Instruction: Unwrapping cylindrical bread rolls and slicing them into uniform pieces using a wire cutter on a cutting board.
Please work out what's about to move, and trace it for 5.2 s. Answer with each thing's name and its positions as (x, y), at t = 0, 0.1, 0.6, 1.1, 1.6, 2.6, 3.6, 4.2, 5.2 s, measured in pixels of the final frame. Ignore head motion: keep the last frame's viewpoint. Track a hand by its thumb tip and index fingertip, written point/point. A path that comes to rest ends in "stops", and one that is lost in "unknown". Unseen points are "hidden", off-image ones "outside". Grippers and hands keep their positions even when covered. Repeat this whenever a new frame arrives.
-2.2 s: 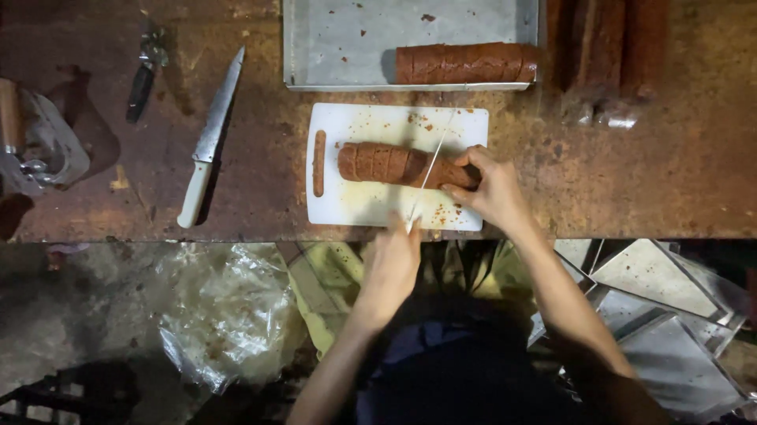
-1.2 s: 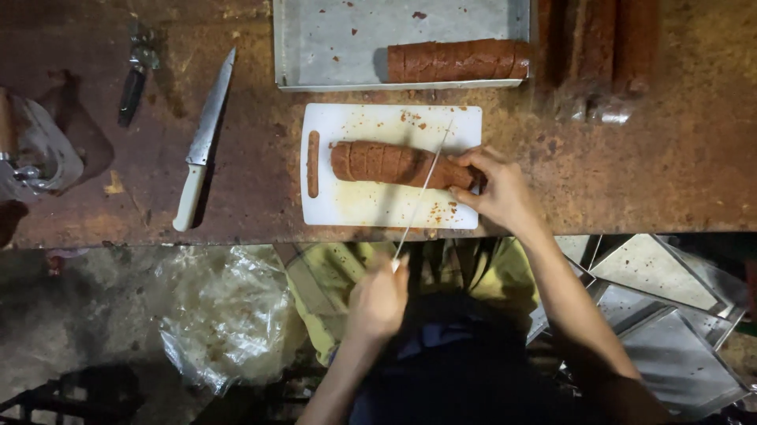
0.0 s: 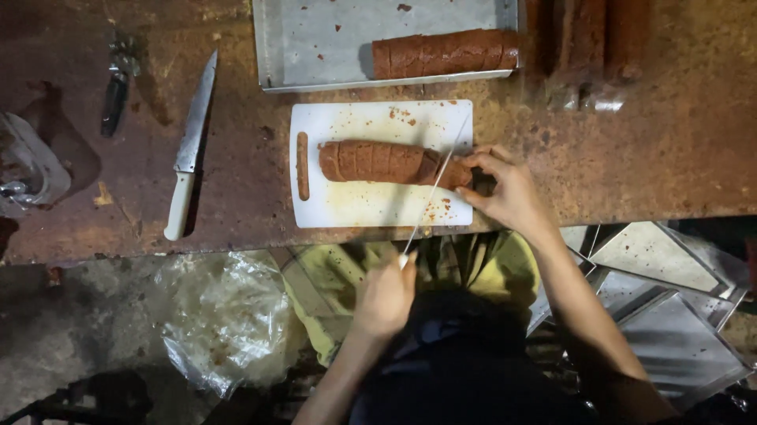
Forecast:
white-handled slicing knife: (427, 203) (445, 186) (440, 192) (401, 241) (275, 150) (277, 164) stops
brown bread roll: (395, 164) (393, 169) (393, 168) (394, 169) (388, 164) (448, 9) (437, 15) stops
brown bread roll: hidden hidden hidden hidden hidden hidden (323, 103) (398, 154) (385, 167)
clear plastic wrapper: hidden hidden hidden hidden hidden hidden (318, 93) (288, 201) (184, 329)
left hand: (416, 260)/(398, 264) (430, 236)/(414, 235) (436, 224)/(422, 228) (385, 278)/(367, 260) (306, 197)/(259, 189) (411, 28)/outside (343, 111)/(334, 115) (228, 211)/(242, 189) (265, 239)/(231, 239)
right hand: (458, 194)/(462, 165) (458, 193)/(465, 163) (458, 194)/(463, 170) (473, 192)/(478, 169) (432, 191)/(425, 149) outside (351, 168)/(361, 125) (392, 166)/(392, 145) (359, 189)/(347, 150)

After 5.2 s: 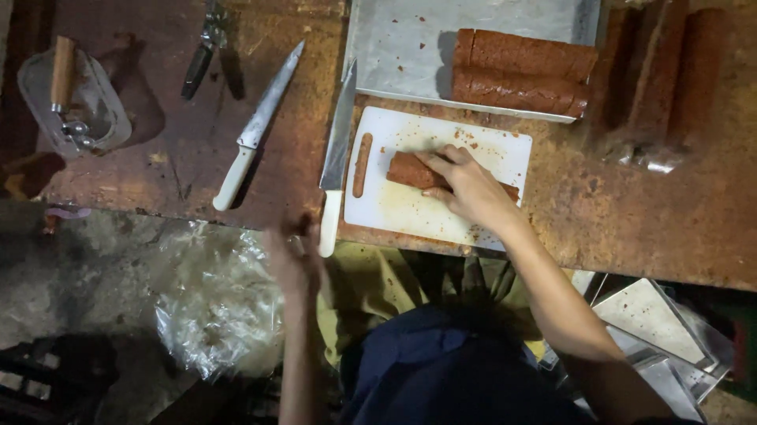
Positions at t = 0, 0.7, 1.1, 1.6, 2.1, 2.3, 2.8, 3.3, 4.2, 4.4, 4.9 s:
white-handled slicing knife: (336, 159) (413, 150) (417, 138) (392, 196) (389, 208) (409, 178) (422, 153) (406, 193) (408, 193) (408, 194) (430, 170)
left hand: (312, 226)/(279, 219) (400, 211)/(390, 207) (405, 199)/(397, 197) (387, 251)/(373, 254) (385, 259)/(367, 259) (404, 228)/(389, 230) (414, 210)/(403, 216) (401, 242)/(386, 245) (405, 235)/(393, 239) (408, 234)/(391, 239) (425, 217)/(412, 223)
right hand: (422, 197)/(417, 158) (411, 194)/(423, 175) (418, 195)/(423, 171) (410, 189)/(420, 169) (419, 197)/(423, 174) (424, 200)/(431, 172) (421, 192)/(431, 172) (421, 188)/(431, 173) (432, 196)/(433, 172) (439, 198)/(441, 171) (440, 196)/(449, 173)

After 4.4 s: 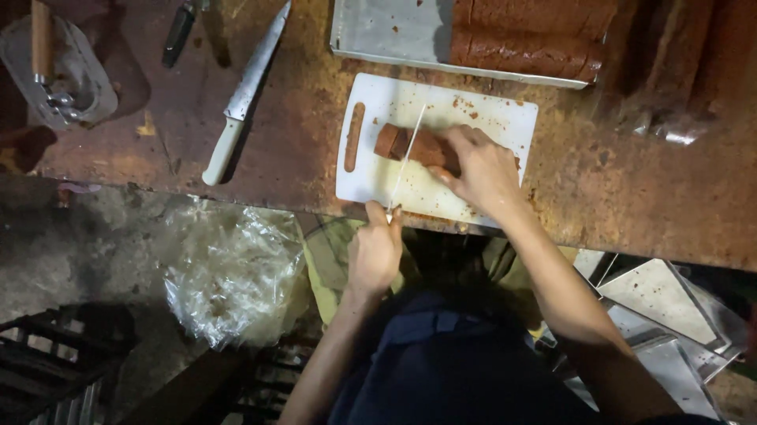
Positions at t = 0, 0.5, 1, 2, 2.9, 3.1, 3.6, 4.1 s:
white-handled slicing knife: (402, 169) (426, 143) (399, 208) (412, 210) (480, 128) (480, 121) (448, 175) (445, 184)
left hand: (399, 212)/(383, 216) (417, 194)/(405, 200) (389, 253)/(368, 250) (405, 260)/(386, 265) (459, 189)/(439, 198) (462, 177)/(444, 185) (434, 230)/(419, 239) (433, 240)/(414, 246)
right hand: (433, 174)/(435, 144) (434, 172)/(445, 147) (439, 173)/(445, 150) (459, 179)/(464, 153) (470, 185)/(478, 161) (470, 183)/(478, 160) (469, 184)/(480, 161) (476, 188)/(485, 158)

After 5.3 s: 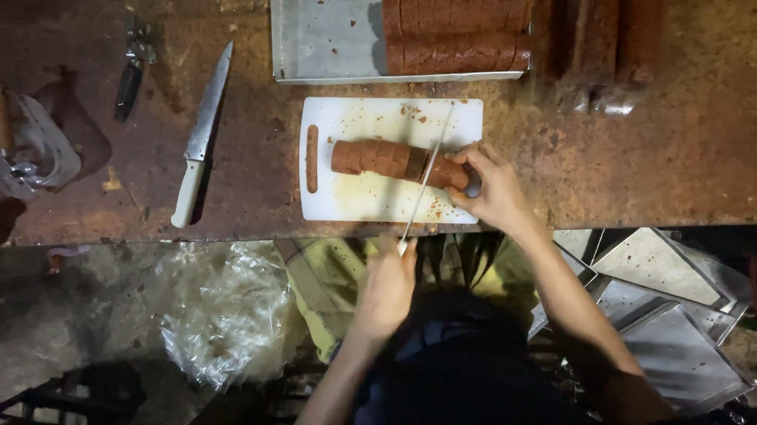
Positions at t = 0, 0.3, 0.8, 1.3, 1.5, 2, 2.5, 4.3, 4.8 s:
white-handled slicing knife: (422, 189) (449, 138) (413, 225) (468, 147) (478, 129) (422, 221) (254, 138) (257, 151) (257, 151)
brown bread roll: (400, 163) (399, 160) (403, 162) (401, 162) (401, 161) (406, 157) (400, 161) outside outside
left hand: (417, 240)/(400, 253) (449, 181)/(430, 187) (406, 274)/(389, 281) (449, 208)/(431, 212) (457, 192)/(441, 199) (413, 265)/(391, 271) (302, 179)/(255, 172) (322, 59)/(317, 40) (369, 134)/(372, 132)
right hand: (447, 194)/(455, 165) (454, 195)/(458, 163) (452, 190)/(464, 167) (463, 194)/(471, 161) (460, 197)/(471, 171) (473, 190)/(485, 160) (440, 190)/(435, 149) unknown

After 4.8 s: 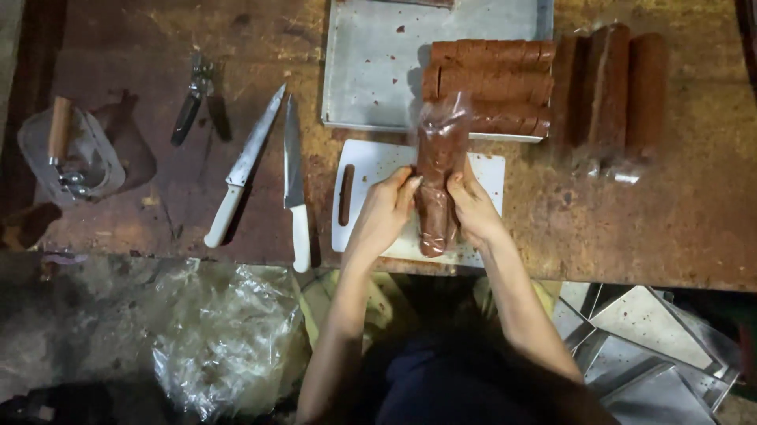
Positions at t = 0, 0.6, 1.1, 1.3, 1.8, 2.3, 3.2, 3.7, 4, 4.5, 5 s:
white-handled slicing knife: (295, 184) (295, 184) (295, 184) (295, 184) (295, 184) (305, 183) (382, 179) (367, 259) (389, 193) (388, 216) (385, 225)
brown bread roll: (439, 183) (452, 202) (436, 211) (429, 207) (424, 209) stops
clear plastic wrapper: (440, 171) (404, 211) (195, 282) (213, 342) (229, 334) stops
left hand: (419, 183)/(418, 181) (379, 211)/(385, 206) (169, 377)/(171, 375) (212, 411)/(215, 413) (252, 300)/(225, 301) (332, 236)/(305, 225) (379, 239)/(367, 247) (370, 309)/(342, 301) (389, 244)/(372, 252) (387, 266)/(373, 275) (392, 283)/(373, 287)
right hand: (452, 168)/(449, 147) (476, 173)/(445, 182) (443, 218)/(421, 172) (433, 211)/(414, 182) (409, 235)/(403, 187) (391, 228)/(393, 195) (394, 224)/(395, 197) (401, 235)/(398, 200) (409, 229)/(412, 202) (404, 224)/(410, 201) (419, 230)/(416, 202)

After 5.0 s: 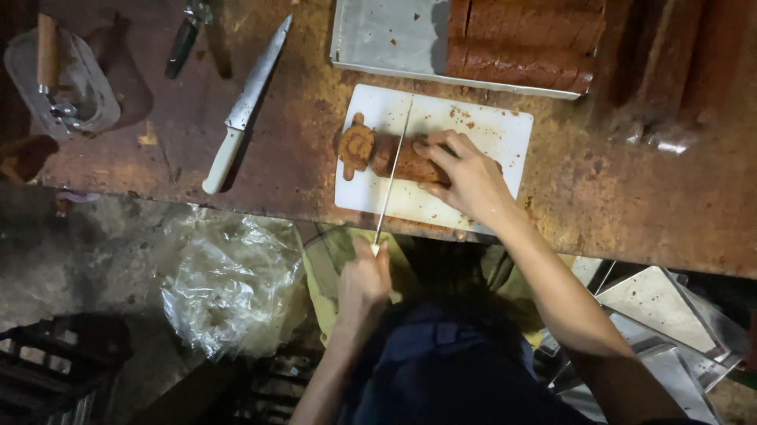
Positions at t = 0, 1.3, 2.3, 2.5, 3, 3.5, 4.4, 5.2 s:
white-handled slicing knife: (390, 184) (425, 154) (405, 218) (437, 168) (437, 177) (427, 202) (418, 231) (478, 164)
left hand: (393, 246)/(373, 249) (413, 218)/(398, 221) (401, 261)/(385, 272) (428, 226)/(412, 231) (424, 225)/(408, 230) (413, 261)/(393, 263) (407, 282)/(387, 272) (458, 215)/(438, 219)
right hand: (426, 192)/(425, 161) (438, 191)/(446, 164) (450, 200)/(450, 156) (452, 192)/(463, 166) (450, 191)/(465, 166) (460, 205)/(469, 156) (467, 192)/(479, 164) (472, 193)/(486, 176)

